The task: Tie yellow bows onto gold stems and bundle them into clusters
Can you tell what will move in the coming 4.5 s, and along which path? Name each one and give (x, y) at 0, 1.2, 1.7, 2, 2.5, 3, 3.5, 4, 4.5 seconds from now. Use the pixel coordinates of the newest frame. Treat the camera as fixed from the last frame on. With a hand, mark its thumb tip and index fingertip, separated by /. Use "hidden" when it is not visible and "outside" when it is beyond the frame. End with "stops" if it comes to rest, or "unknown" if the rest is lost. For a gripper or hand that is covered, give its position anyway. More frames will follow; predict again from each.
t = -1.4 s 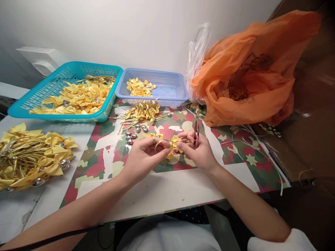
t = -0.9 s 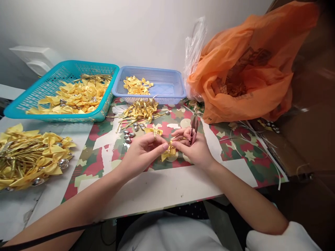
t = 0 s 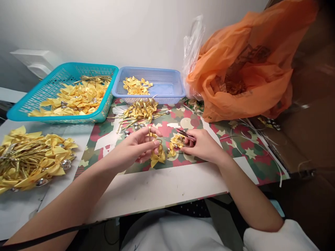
thread snips: (186, 135) (208, 124) (212, 124) (210, 125) (195, 135) (194, 128) (188, 132) (195, 128) (199, 124)
bunch of yellow bows with gold loops: (158, 153) (163, 146) (160, 142) (155, 141) (158, 143) (153, 139) (150, 138) (149, 139) (156, 139)
yellow bow with gold tie: (176, 142) (174, 146) (174, 144) (178, 141) (170, 146) hidden hidden hidden hidden
yellow bow with gold tie: hidden hidden hidden hidden hidden (180, 143) (178, 148) (175, 150) (171, 149)
left hand: (162, 143)/(160, 140) (177, 150)/(170, 160) (171, 141)/(170, 141) (165, 138)/(164, 132) (173, 148)/(171, 134) (164, 138)/(157, 125) (169, 146)/(167, 144) (178, 155)/(173, 148) (174, 152)/(177, 145)
right hand: (182, 148)/(191, 146) (182, 141)/(198, 140) (184, 141)/(201, 140) (183, 139)/(201, 139) (178, 144)/(193, 146) (188, 141)/(194, 139) (186, 144)/(195, 141) (178, 146)/(195, 141) (179, 140)/(195, 137)

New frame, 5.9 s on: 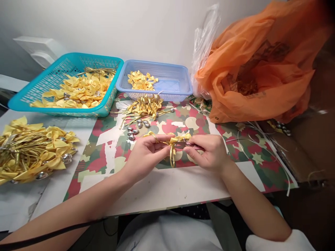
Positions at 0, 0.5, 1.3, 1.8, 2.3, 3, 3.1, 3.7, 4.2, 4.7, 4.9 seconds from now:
thread snips: (188, 145) (187, 145) (187, 145) (188, 143) (188, 146) (197, 137) (202, 130) (196, 129) (217, 119) (216, 121) (207, 123)
bunch of yellow bows with gold loops: (152, 136) (151, 136) (152, 136) (153, 136) (153, 136) (153, 136) (156, 140) (141, 127) (174, 150) (171, 143) (155, 137)
yellow bow with gold tie: (172, 145) (172, 145) (172, 147) (170, 142) (171, 142) (170, 144) (169, 143) (164, 137) hidden hidden hidden
yellow bow with gold tie: (185, 137) (185, 137) (185, 137) (185, 137) (185, 137) (185, 137) (185, 137) (185, 137) (190, 134) (190, 139) (181, 144)
left hand: (178, 147)/(176, 138) (176, 148)/(176, 142) (175, 152)/(175, 143) (176, 147)/(175, 140) (175, 149)/(175, 139) (170, 140)/(173, 136) (163, 131)/(171, 134) (169, 139)/(166, 140) (165, 141)/(169, 127) (178, 148)/(177, 136) (182, 150)/(178, 140)
right hand: (184, 147)/(192, 153) (182, 147)/(194, 153) (181, 146)/(194, 153) (185, 146)/(194, 147) (184, 148)/(194, 150) (193, 139)/(203, 145) (198, 132)/(211, 143) (198, 140)/(203, 140) (197, 131)/(209, 132) (201, 134)/(210, 134) (194, 139)/(204, 139)

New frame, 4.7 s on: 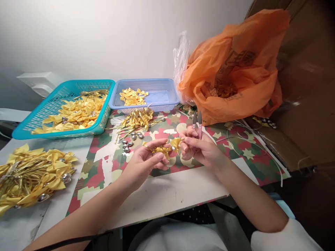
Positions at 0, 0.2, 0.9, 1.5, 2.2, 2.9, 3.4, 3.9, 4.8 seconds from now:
thread snips: (197, 125) (190, 128) (191, 131) (190, 141) (182, 152) (190, 141) (186, 160) (184, 155) (179, 157)
bunch of yellow bows with gold loops: (161, 150) (146, 147) (151, 151) (145, 148) (148, 146) (147, 145) (142, 148) (142, 148) (153, 147)
yellow bow with gold tie: (176, 144) (171, 150) (164, 151) (167, 155) (169, 158) (168, 156) (164, 156) stops
left hand: (167, 154)/(167, 143) (172, 156)/(169, 146) (163, 152)/(165, 141) (168, 155)/(170, 148) (171, 162)/(175, 152) (171, 158)/(170, 150) (167, 157)/(161, 153) (168, 156)/(171, 154) (173, 165)/(174, 153)
right hand: (184, 139)/(196, 137) (179, 144)/(190, 142) (173, 145)/(189, 145) (192, 143)/(193, 151) (176, 154)/(194, 157) (186, 149)/(200, 149) (184, 177)/(178, 154) (178, 166)/(185, 157) (173, 164)/(186, 157)

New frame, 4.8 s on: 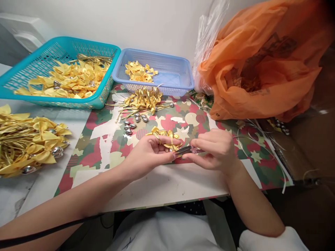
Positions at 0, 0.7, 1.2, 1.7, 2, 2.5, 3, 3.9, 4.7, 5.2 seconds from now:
thread snips: (188, 149) (187, 148) (187, 148) (187, 148) (197, 139) (195, 135) (188, 144) (189, 146) (216, 126) (222, 124)
bunch of yellow bows with gold loops: (161, 133) (162, 135) (161, 134) (161, 134) (152, 132) (151, 131) (152, 130) (154, 131) (156, 133) (168, 137)
left hand: (183, 156)/(183, 144) (181, 158)/(182, 146) (182, 156)/(181, 146) (180, 155)/(182, 146) (181, 153)/(179, 142) (181, 150)/(178, 139) (182, 152)/(179, 141) (174, 152)/(180, 145) (179, 149)/(179, 133) (174, 137)/(174, 129)
right hand: (182, 155)/(195, 150) (181, 153)/(195, 150) (180, 152)/(195, 150) (180, 152)/(195, 151) (191, 145)/(199, 144) (195, 137)/(199, 145) (183, 147)/(195, 151) (180, 148)/(195, 151) (187, 140)/(205, 140) (197, 130)/(212, 134)

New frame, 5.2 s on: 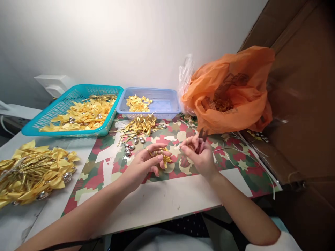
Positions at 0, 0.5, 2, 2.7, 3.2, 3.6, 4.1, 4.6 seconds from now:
thread snips: (201, 140) (185, 152) (232, 83) (187, 129) (224, 122) (215, 146) (195, 145) (188, 141)
bunch of yellow bows with gold loops: (161, 155) (164, 160) (154, 147) (156, 152) (157, 149) (158, 149) (154, 152) (149, 149)
small clump of yellow bows: hidden hidden hidden (174, 153) (158, 149) stops
yellow bow with gold tie: hidden hidden hidden (226, 129) (226, 129) (212, 150) (173, 162) (171, 159)
left hand: (165, 154)/(166, 147) (171, 158)/(168, 144) (150, 146)/(147, 134) (157, 150)/(155, 140) (158, 150)/(156, 142) (159, 149)/(156, 142) (165, 156)/(166, 148) (164, 156)/(161, 156)
right hand: (183, 146)/(196, 149) (174, 161)/(184, 159) (223, 85)/(225, 87) (173, 144)/(186, 141) (214, 131)/(224, 130) (212, 153)/(220, 151) (174, 164)/(193, 153) (173, 162)/(185, 152)

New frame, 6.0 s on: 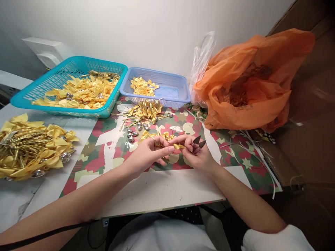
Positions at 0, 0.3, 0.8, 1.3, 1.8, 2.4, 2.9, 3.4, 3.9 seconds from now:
thread snips: (198, 143) (198, 143) (203, 139) (186, 145) (178, 142) (178, 142) (177, 142) (198, 134) (198, 134)
bunch of yellow bows with gold loops: (150, 137) (150, 136) (150, 135) (146, 135) (144, 134) (143, 134) (143, 134) (151, 136) (154, 140)
yellow bow with gold tie: (175, 146) (177, 145) (174, 141) (175, 141) (173, 140) (174, 139) (175, 139) (172, 141) (172, 142)
left hand: (176, 148)/(168, 150) (175, 147)/(170, 152) (176, 145)/(170, 152) (171, 145)/(166, 151) (171, 144)/(165, 151) (170, 144)/(165, 151) (171, 144)/(165, 152) (169, 139)/(171, 149) (172, 141)/(166, 141)
right hand: (180, 149)/(192, 152) (181, 149)/(193, 153) (181, 142)/(195, 148) (183, 149)/(187, 153) (177, 145)/(188, 154) (177, 145)/(187, 154) (179, 144)/(189, 154) (177, 139)/(193, 145) (177, 141)/(192, 145)

